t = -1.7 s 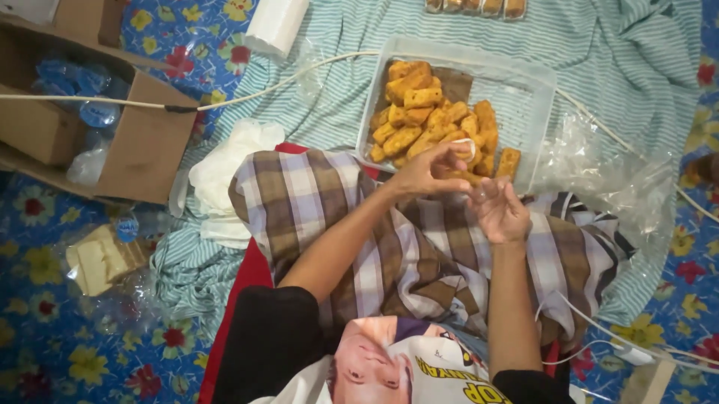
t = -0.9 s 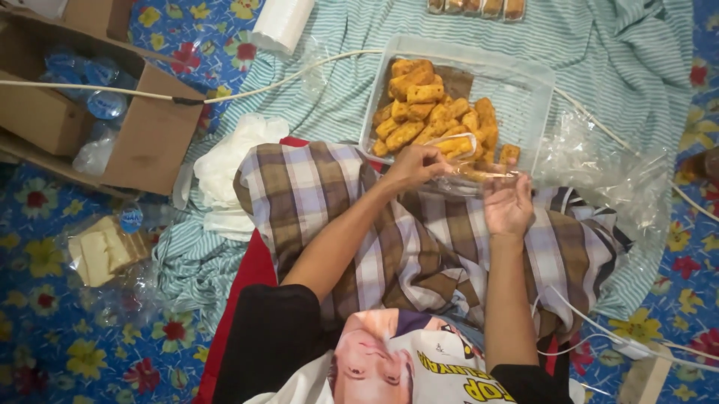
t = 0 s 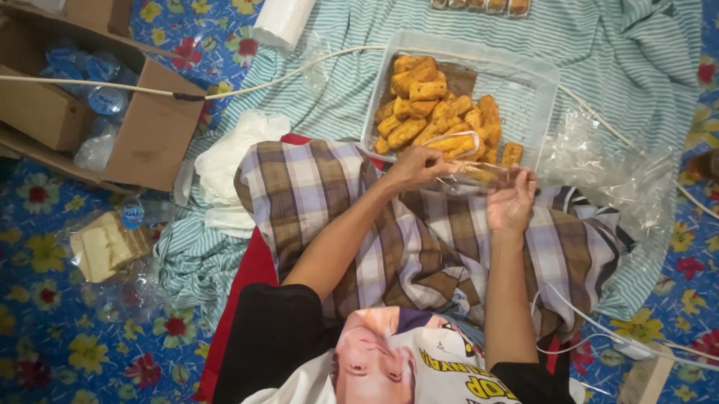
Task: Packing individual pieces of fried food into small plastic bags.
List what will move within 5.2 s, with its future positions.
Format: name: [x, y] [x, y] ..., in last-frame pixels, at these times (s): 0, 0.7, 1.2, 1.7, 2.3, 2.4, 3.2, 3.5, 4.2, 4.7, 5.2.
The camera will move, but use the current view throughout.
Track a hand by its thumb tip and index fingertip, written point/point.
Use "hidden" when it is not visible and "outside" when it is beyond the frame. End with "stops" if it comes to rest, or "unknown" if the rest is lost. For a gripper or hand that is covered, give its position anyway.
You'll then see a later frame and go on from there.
small clear plastic bag: [485, 176] [482, 173] [488, 162] [486, 164] [493, 158] [493, 156] [492, 153] [488, 152] [487, 150] [487, 151] [474, 149]
left hand: [453, 172]/[439, 175] [455, 167]/[443, 173] [455, 163]/[453, 162] [456, 166]/[444, 171] [457, 159]/[446, 162] [456, 156]/[447, 161] [460, 161]/[460, 152] [454, 146]/[453, 153] [452, 153]/[451, 149] [452, 155]/[452, 151] [447, 148]/[445, 149]
right hand: [530, 172]/[529, 171] [497, 170]/[495, 154] [496, 152]/[499, 135] [475, 162]/[486, 148] [475, 156]/[484, 147] [476, 155]/[485, 148] [479, 154]/[478, 160] [478, 151]/[476, 157] [470, 155]/[470, 162] [475, 157]/[473, 161] [474, 169]/[481, 175]

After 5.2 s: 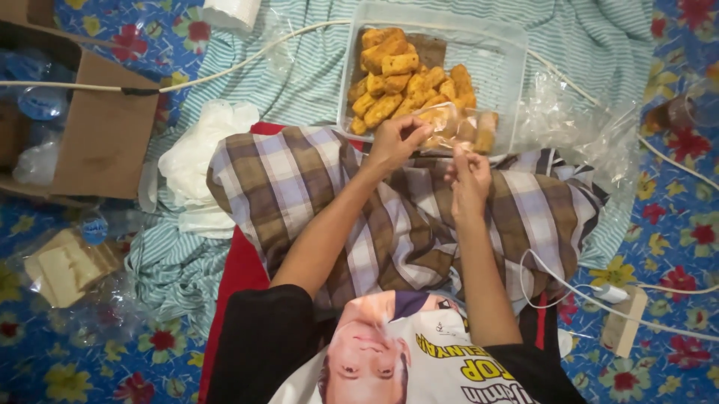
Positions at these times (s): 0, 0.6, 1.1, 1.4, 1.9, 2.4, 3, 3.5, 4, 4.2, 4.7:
small clear plastic bag: [458, 129] [448, 132] [449, 129] [451, 130] [450, 121] [455, 121] [471, 140] [477, 141] [470, 152] [474, 151] [485, 160]
left hand: [431, 132]/[429, 132] [432, 141]/[429, 141] [428, 135]/[423, 124] [426, 134]/[439, 139] [428, 149]/[439, 145] [427, 143]/[435, 150] [432, 151]/[454, 139] [437, 152]/[449, 128] [441, 162]/[449, 148] [440, 165]/[456, 141] [441, 172]/[446, 163]
right hand: [459, 149]/[466, 155] [432, 151]/[445, 141] [442, 149]/[448, 150] [442, 148]/[446, 148] [438, 152]/[443, 151] [481, 144]/[469, 146] [510, 131]/[511, 141] [503, 153]/[486, 125] [508, 144]/[483, 117] [502, 142]/[480, 120] [513, 141]/[497, 129]

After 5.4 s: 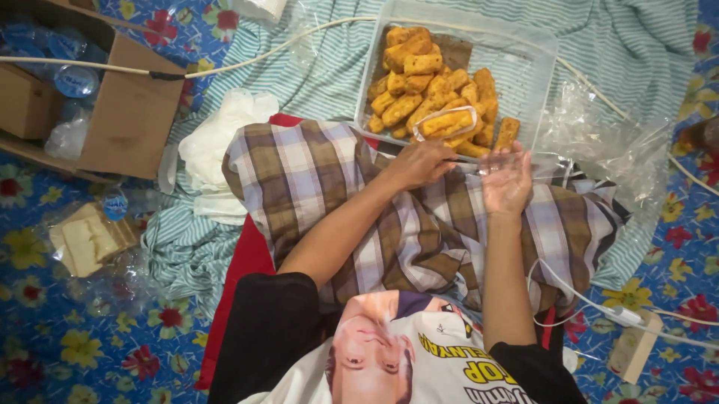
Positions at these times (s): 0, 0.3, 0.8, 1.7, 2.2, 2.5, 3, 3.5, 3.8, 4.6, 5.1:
fried food piece in a small white tray: [445, 123] [445, 123] [445, 123] [445, 123] [445, 123] [445, 123] [445, 123] [445, 123] [450, 123] [452, 123] [474, 143]
small clear plastic bag: [510, 166] [513, 167] [513, 169] [512, 167] [512, 166] [514, 166] [514, 167] [517, 168] [521, 170] [523, 166] [549, 158]
left hand: [451, 167]/[453, 162] [448, 166]/[449, 162] [447, 167]/[438, 162] [444, 161]/[442, 157] [446, 158]/[440, 155] [441, 157]/[441, 151] [446, 157]/[436, 154] [446, 146]/[441, 105] [448, 151]/[450, 102] [449, 139]/[450, 115] [462, 164]/[469, 134]
right hand: [533, 152]/[519, 141] [532, 153]/[518, 142] [531, 155]/[517, 143] [533, 153]/[517, 141] [530, 154]/[515, 142] [531, 154]/[517, 143] [532, 154]/[517, 143] [530, 156]/[517, 143] [529, 157]/[516, 144] [538, 147]/[518, 137] [576, 135]/[549, 125]

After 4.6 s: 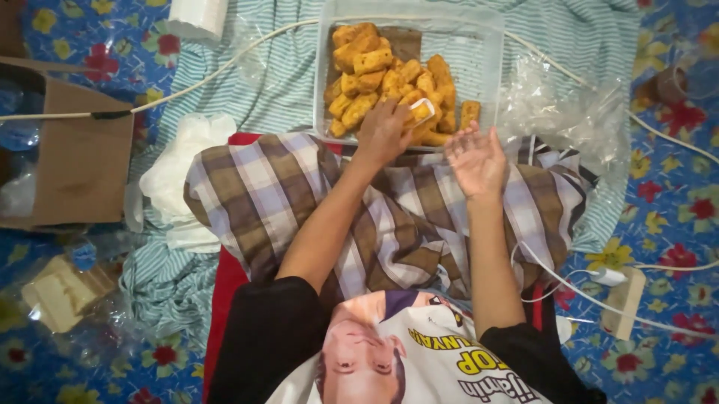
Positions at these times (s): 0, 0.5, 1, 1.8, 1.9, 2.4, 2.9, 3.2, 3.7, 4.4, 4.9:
fried food piece in a small white tray: [411, 116] [433, 134] [435, 149] [446, 141] [450, 139] [467, 144] [475, 141] [476, 138] [475, 129] stops
small clear plastic bag: [485, 147] [508, 136] [501, 132] [491, 128] [492, 126] [497, 128] [500, 125] [498, 121] [493, 116] [497, 111] [482, 117]
left hand: [410, 132]/[406, 109] [423, 158]/[425, 127] [426, 169]/[431, 138] [443, 158]/[442, 123] [447, 157]/[445, 121] [440, 174]/[444, 136] [446, 164]/[450, 138] [450, 160]/[449, 134] [449, 159]/[448, 130] [447, 160]/[448, 140] [438, 152]/[436, 136]
right hand: [496, 126]/[476, 119] [528, 109]/[501, 104] [512, 108]/[488, 100] [481, 116]/[465, 106] [479, 118]/[463, 108] [497, 118]/[487, 108] [483, 125]/[481, 109] [467, 131]/[469, 113] [479, 121]/[464, 104] [501, 98]/[497, 83] [460, 124]/[471, 97]

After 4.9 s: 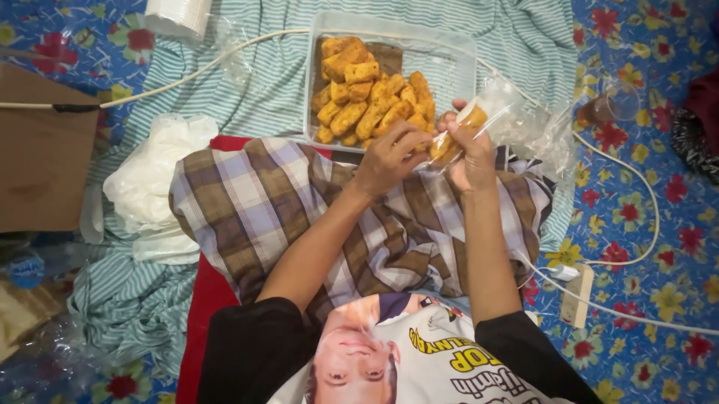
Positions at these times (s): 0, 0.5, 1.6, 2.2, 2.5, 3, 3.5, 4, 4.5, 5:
fried food piece in a small white tray: [458, 131] [456, 124] [433, 152] [423, 158] [424, 156] [420, 157] [420, 158] [419, 158] [426, 148] [418, 149]
small clear plastic bag: [472, 120] [459, 124] [433, 156] [426, 161] [426, 159] [424, 161] [426, 165] [426, 165] [432, 157] [425, 159]
left hand: [433, 151]/[432, 136] [430, 144]/[427, 129] [428, 144]/[425, 126] [418, 143]/[416, 137] [412, 134]/[407, 135] [407, 135]/[398, 139] [410, 131]/[403, 134] [406, 131]/[404, 125] [416, 135]/[408, 121] [419, 162]/[418, 131]
right hand: [449, 127]/[458, 103] [425, 145]/[439, 118] [420, 188]/[421, 167] [420, 190]/[415, 158] [434, 166]/[438, 152] [436, 161]/[442, 164] [432, 165]/[437, 163] [435, 159]/[441, 157] [447, 155]/[439, 147] [442, 161]/[434, 152]

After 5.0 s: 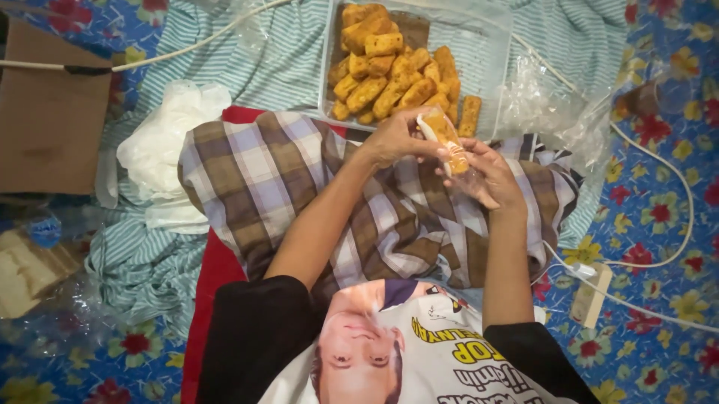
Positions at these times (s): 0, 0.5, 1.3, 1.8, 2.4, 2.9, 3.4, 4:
fried food piece in a small white tray: [443, 139] [436, 142] [464, 136] [471, 132] stops
small clear plastic bag: [449, 150] [440, 151] [459, 144] [463, 136] [466, 135] stops
left hand: [443, 154]/[445, 120] [439, 156]/[442, 121] [433, 130]/[430, 115] [434, 158]/[446, 128] [434, 141]/[438, 133] [442, 151]/[435, 124] [435, 162]/[437, 134] [447, 148]/[447, 142]
right hand: [468, 154]/[460, 143] [479, 153]/[468, 124] [454, 147]/[458, 134] [458, 151]/[469, 125] [455, 151]/[468, 127] [455, 154]/[470, 127] [454, 155]/[471, 126] [445, 152]/[468, 130]

